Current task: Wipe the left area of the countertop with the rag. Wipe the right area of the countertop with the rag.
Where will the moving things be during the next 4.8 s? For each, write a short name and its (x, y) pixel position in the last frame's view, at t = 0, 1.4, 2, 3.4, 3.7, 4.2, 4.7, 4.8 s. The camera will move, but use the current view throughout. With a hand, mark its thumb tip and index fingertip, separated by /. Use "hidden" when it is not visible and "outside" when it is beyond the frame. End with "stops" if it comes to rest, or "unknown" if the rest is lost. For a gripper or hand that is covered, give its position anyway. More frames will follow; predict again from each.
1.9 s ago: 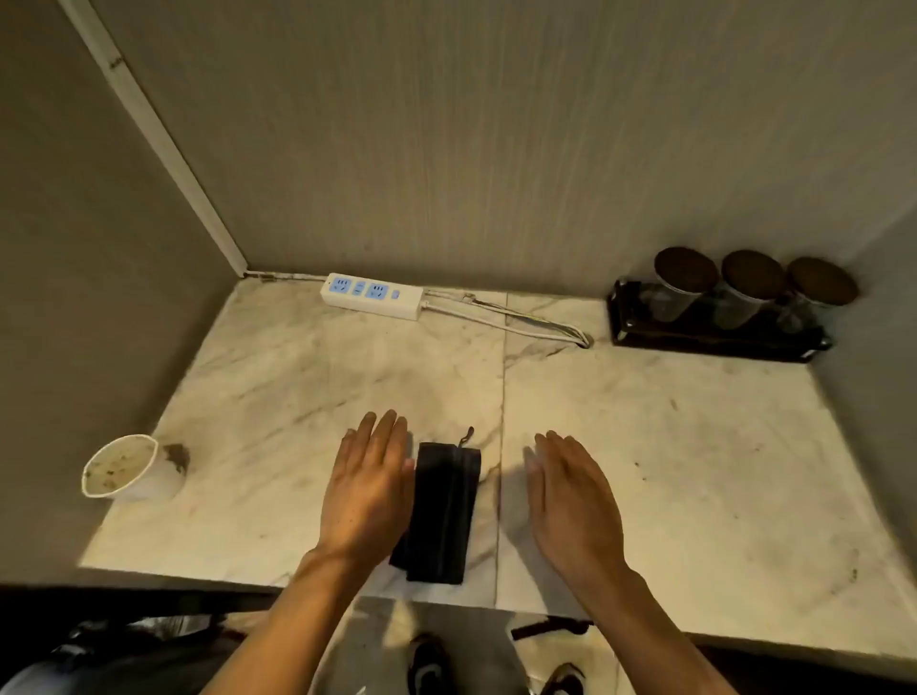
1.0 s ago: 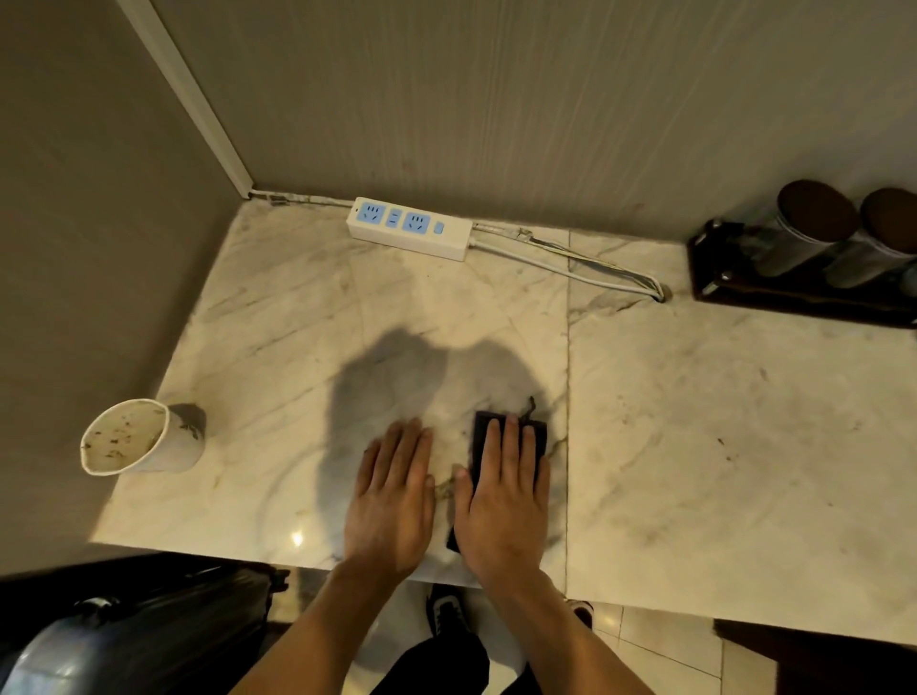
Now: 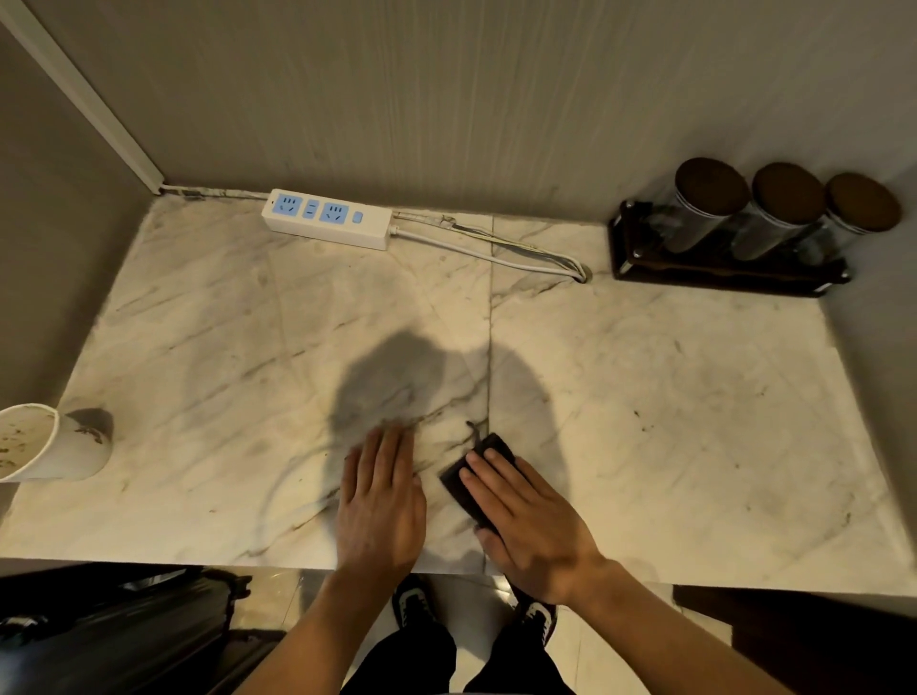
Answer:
black rag: (504, 504) (556, 326) (575, 411) (624, 434) (627, 371) (639, 333) (672, 370) (675, 386)
left hand: (412, 479)/(401, 436) (464, 458)/(440, 412) (466, 454)/(442, 412) (526, 441)/(504, 405) stops
right hand: (480, 524)/(470, 464) (544, 314)/(578, 292) (563, 395)/(602, 381) (602, 439)/(587, 391) (602, 376)/(594, 332) (618, 319)/(632, 286) (659, 351)/(699, 337) (662, 368)/(705, 357)

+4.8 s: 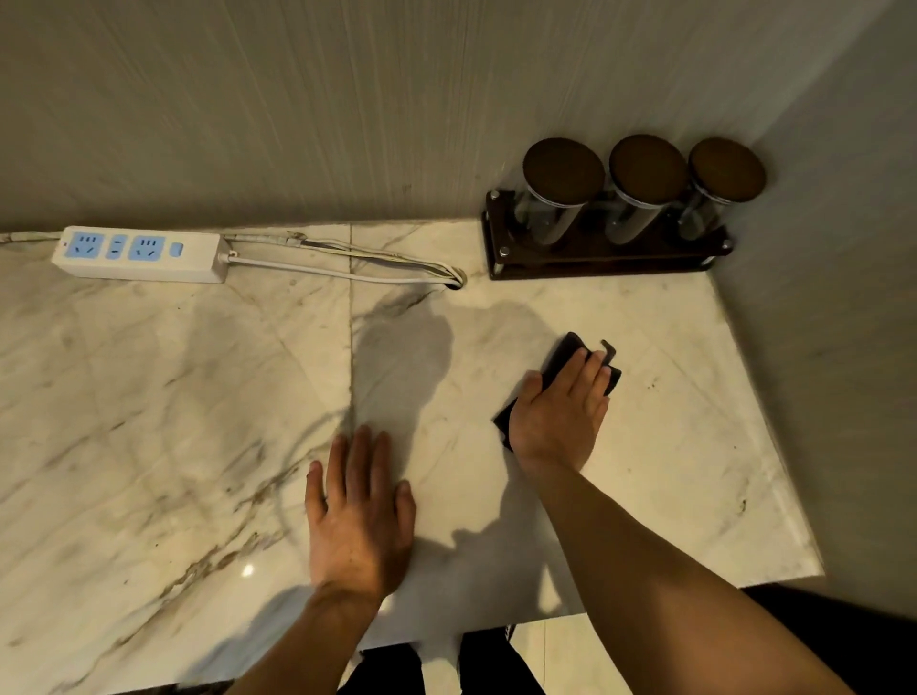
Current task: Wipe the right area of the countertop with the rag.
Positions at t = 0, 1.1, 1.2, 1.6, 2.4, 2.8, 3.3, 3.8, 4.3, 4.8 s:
black rag: (556, 397) (605, 528) (609, 507) (612, 403) (649, 343) (669, 404) (687, 513) (716, 521) (701, 390) (690, 330)
left hand: (401, 487)/(376, 445) (508, 473)/(487, 427) stops
right hand: (543, 378)/(589, 358) (594, 540)/(571, 480) (596, 515)/(574, 457) (594, 401)/(584, 349) (637, 329)/(676, 304) (656, 388)/(701, 367) (662, 495)/(693, 448) (691, 521)/(675, 458) (680, 390)/(674, 337) (675, 315)/(692, 276)

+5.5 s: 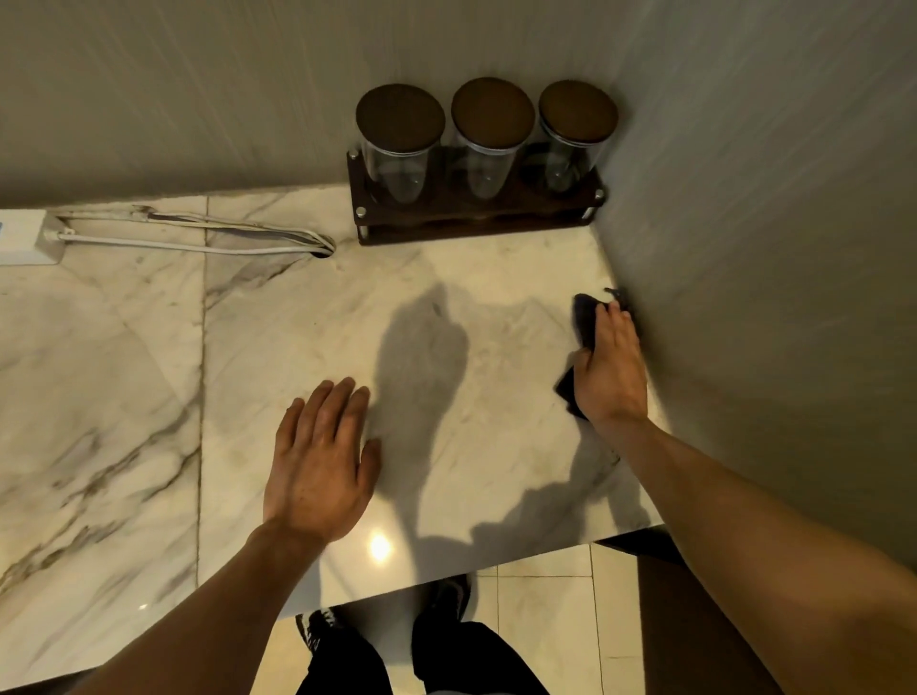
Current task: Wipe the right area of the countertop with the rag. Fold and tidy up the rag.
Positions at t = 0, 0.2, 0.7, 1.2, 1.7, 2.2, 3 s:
black rag: (592, 358) (606, 396) (634, 484) (606, 597) outside (209, 622) (90, 562)
left hand: (370, 439)/(357, 394) (372, 440)/(356, 394) (361, 457)/(346, 409) (371, 545)/(364, 481) (377, 561)/(403, 527) (125, 579)/(143, 555) (56, 627)/(29, 623)
right hand: (589, 346)/(607, 303) (600, 382)/(621, 338) (632, 476)/(650, 428) (618, 580)/(624, 518) (421, 672)/(394, 624) (282, 570)/(234, 596) (133, 474)/(98, 466)

